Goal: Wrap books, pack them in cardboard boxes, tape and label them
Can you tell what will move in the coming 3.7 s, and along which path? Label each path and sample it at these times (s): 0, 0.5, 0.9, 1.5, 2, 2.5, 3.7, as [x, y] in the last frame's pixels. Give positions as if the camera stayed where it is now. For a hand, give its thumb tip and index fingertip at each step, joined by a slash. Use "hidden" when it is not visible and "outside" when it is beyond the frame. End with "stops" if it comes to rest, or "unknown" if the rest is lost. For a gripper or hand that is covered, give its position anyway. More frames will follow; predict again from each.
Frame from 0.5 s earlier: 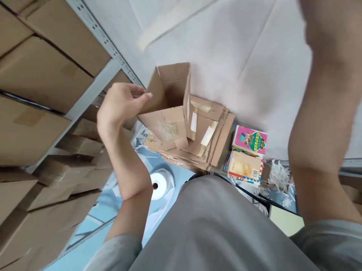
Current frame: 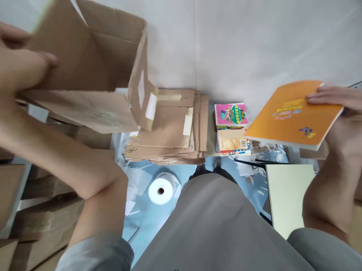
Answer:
orange book: [294, 114] [328, 176] [344, 225] [361, 240] outside outside outside
cardboard box with white label: [160, 126] [201, 144] [292, 198] hidden hidden hidden hidden
right hand: [313, 96]/[308, 93] [356, 184]/[350, 175] [356, 244]/[344, 231] outside/[357, 249] outside outside/[358, 215] outside

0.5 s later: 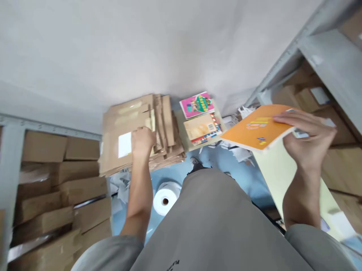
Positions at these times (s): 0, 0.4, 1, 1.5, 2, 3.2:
orange book: [259, 126] [312, 171] [339, 180] [348, 165] [353, 155] [361, 176]
cardboard box with white label: [128, 135] [216, 156] hidden hidden hidden hidden
left hand: [167, 131]/[160, 127] [287, 173]/[273, 166] [342, 184]/[318, 179] [339, 155]/[320, 153] [340, 163]/[326, 159] outside/[347, 159]
right hand: [281, 125]/[271, 118] [324, 184]/[315, 176] [348, 195]/[343, 191] outside/[347, 176] [344, 156]/[331, 157] outside

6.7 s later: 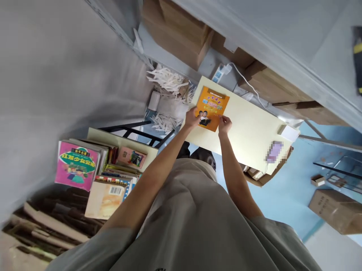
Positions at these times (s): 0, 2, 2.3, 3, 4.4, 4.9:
white foam wrapping sheet: hidden [171, 107] [171, 107] [153, 101] [250, 138] [245, 138]
left hand: [201, 115]/[202, 110] [178, 118]/[178, 117] unknown
right hand: [220, 115]/[222, 117] [182, 108]/[182, 104] [182, 107]/[182, 107] [168, 100]/[168, 98] [328, 129]/[322, 128] [276, 145]/[269, 140]

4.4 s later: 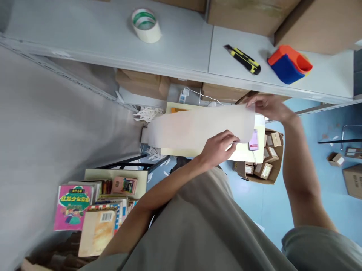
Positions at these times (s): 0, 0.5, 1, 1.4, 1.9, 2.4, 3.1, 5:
orange book: [179, 115] [179, 115] [179, 115] [179, 115] [179, 115] [194, 120] [221, 128] [215, 133]
white foam wrapping sheet: [198, 128] [213, 134] [215, 135] [207, 134] [196, 132] [202, 132] [237, 132] [220, 130]
left hand: [234, 141]/[238, 143] [237, 147]/[239, 148] [205, 144]/[204, 138] [195, 144]/[195, 138] [175, 123]/[173, 117] unknown
right hand: [241, 100]/[243, 101] [245, 131]/[239, 130] [234, 144]/[228, 142] [216, 140]/[213, 139] [191, 139]/[192, 141] [192, 141]/[192, 141] unknown

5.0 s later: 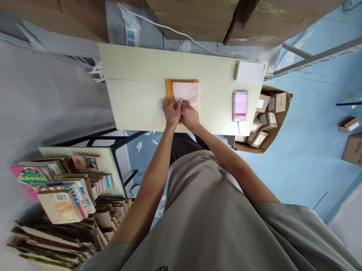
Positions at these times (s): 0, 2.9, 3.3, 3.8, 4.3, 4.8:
orange book: [182, 100] [157, 102] stops
white foam wrapping sheet: [186, 96] [155, 104] stops
yellow and black utility knife: outside outside outside outside outside [160, 78]
left hand: [181, 99]/[179, 106] [138, 111]/[142, 102] [137, 113]/[140, 101] [143, 21]/outside [116, 7]/outside [138, 108]/[138, 94]

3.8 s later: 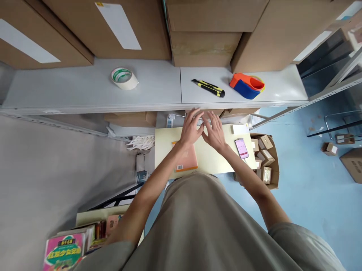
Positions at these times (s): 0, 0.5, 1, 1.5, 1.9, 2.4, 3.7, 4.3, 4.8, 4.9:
yellow and black utility knife: [209, 87] [203, 85] [197, 139] [177, 150] [175, 150] [175, 158] [208, 99] [210, 82] stops
left hand: [202, 122]/[204, 113] [193, 121]/[190, 112] [173, 161]/[173, 151] [172, 159]/[173, 148] [168, 156]/[173, 147] [169, 156]/[174, 148] [204, 127]/[205, 108] [181, 156]/[179, 149] [181, 160]/[178, 155] [185, 161]/[182, 155]
right hand: [201, 129]/[200, 116] [207, 86]/[206, 84] [197, 143]/[197, 136] [177, 154]/[179, 147] [176, 154]/[176, 146] [178, 163]/[177, 156] [209, 107]/[210, 98] [204, 106]/[202, 102] [196, 157]/[197, 155] [197, 155]/[199, 155]

